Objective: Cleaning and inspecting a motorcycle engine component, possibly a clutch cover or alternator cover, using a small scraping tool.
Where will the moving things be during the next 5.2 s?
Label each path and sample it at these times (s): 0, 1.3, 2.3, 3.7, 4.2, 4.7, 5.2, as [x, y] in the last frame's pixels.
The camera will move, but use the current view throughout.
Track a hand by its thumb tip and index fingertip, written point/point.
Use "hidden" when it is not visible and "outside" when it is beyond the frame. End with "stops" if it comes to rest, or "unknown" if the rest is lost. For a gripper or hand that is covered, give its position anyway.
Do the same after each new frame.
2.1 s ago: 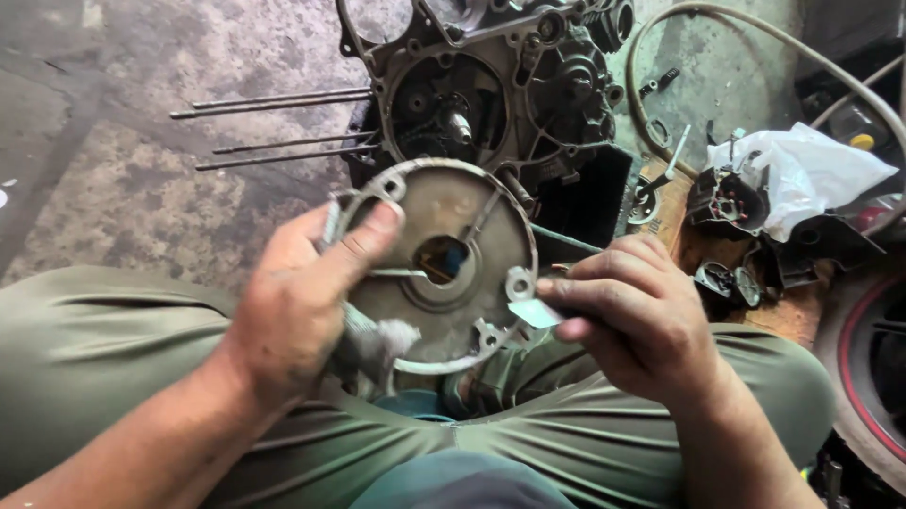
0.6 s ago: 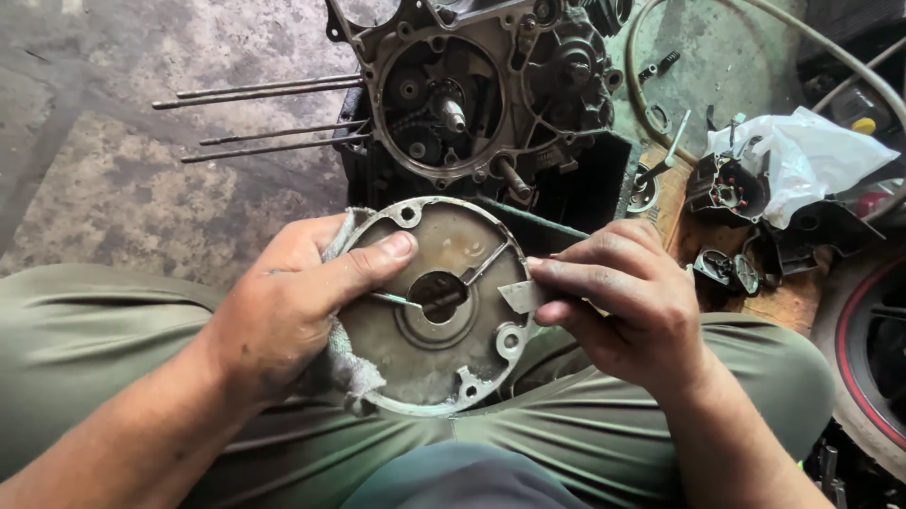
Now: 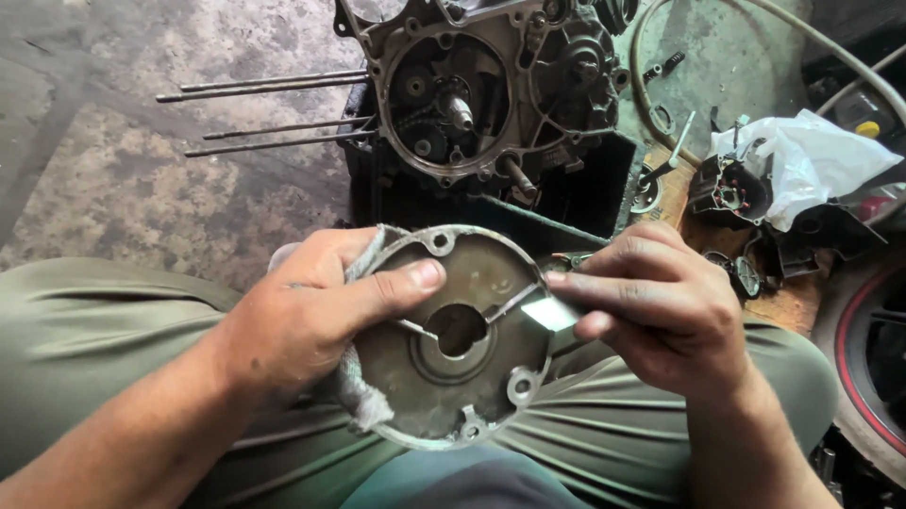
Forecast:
round metal engine cover: [450, 336] [448, 341] [432, 311] [454, 336] [443, 315] [448, 307] [452, 317]
flat metal scraper blade: [555, 312] [575, 316] [522, 360] [553, 288] [543, 298] [536, 282] [555, 269]
grey cloth rag: [360, 390] [336, 382] [367, 335] [377, 389] [368, 376] [373, 362] [373, 376]
left hand: [425, 277]/[450, 292] [421, 260]/[462, 282] [416, 296]/[400, 282] [434, 285]/[444, 306] [413, 260]/[430, 276] [408, 243]/[441, 266] [420, 255]/[452, 274]
right hand: [565, 327]/[557, 273] [595, 341]/[565, 286] [540, 376]/[515, 349] [575, 289]/[565, 274] [561, 302]/[550, 298] [554, 289]/[552, 275] [577, 280]/[576, 257]

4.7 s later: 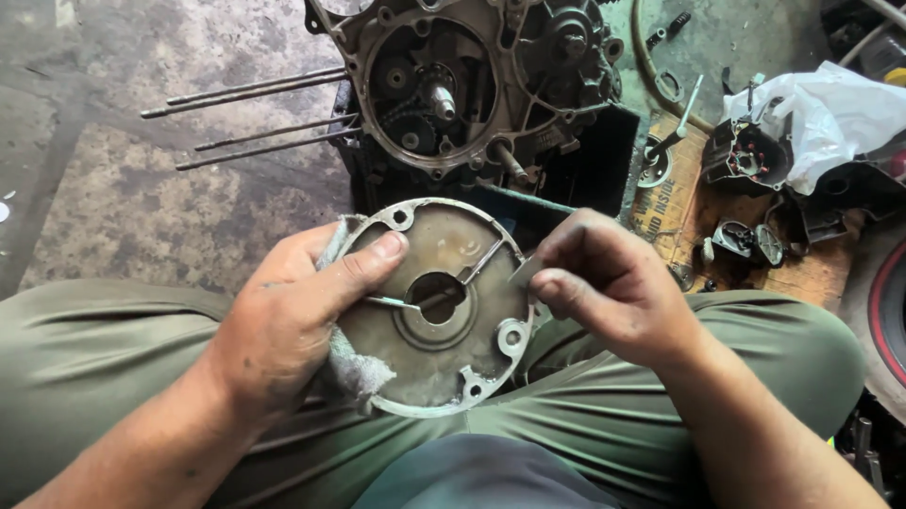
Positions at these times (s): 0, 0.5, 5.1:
flat metal scraper blade: [529, 273] [547, 258] hidden
right hand: [548, 279]/[546, 264] [570, 268]/[569, 245] unknown

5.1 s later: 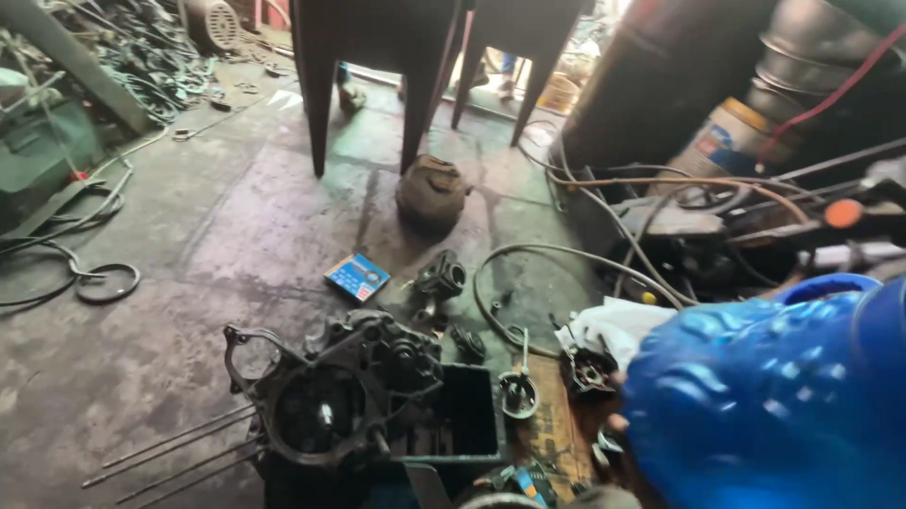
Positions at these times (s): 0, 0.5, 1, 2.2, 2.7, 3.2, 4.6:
round metal engine cover: hidden hidden outside outside outside [435, 507] outside
blue plastic water jug: hidden hidden outside [665, 388] [562, 426] stops

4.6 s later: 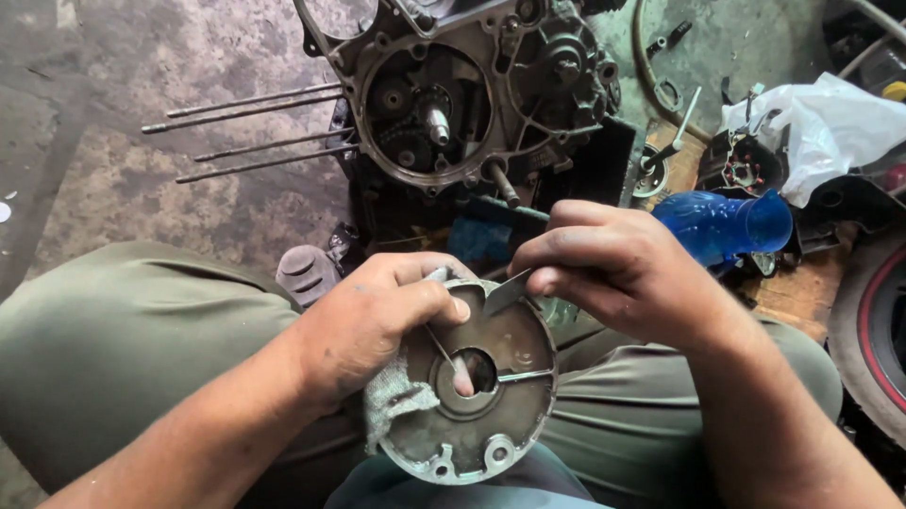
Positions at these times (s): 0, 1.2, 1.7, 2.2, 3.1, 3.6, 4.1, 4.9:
round metal engine cover: [467, 382] [469, 387] [497, 321] [572, 339] [513, 337] [501, 321] [491, 321] [483, 320]
flat metal scraper blade: [512, 290] [528, 268] [582, 273] [759, 281] [755, 283] [609, 310] [578, 317] [564, 322]
grey cloth rag: [392, 397] [393, 402] [357, 287] [292, 328] [309, 322] [316, 317] [305, 314] [308, 315]
left hand: [457, 304]/[483, 308] [459, 310]/[485, 313] [486, 336]/[499, 300] [486, 420]/[467, 287] [455, 398]/[503, 288] [448, 376]/[488, 286] [445, 374]/[472, 297] [436, 362]/[443, 337]
right hand: [531, 284]/[518, 261] [553, 288]/[543, 260] [578, 301]/[567, 264] [662, 327]/[660, 291] [714, 318]/[687, 258] [612, 312]/[616, 290] [576, 327]/[574, 299] [551, 351]/[532, 325]

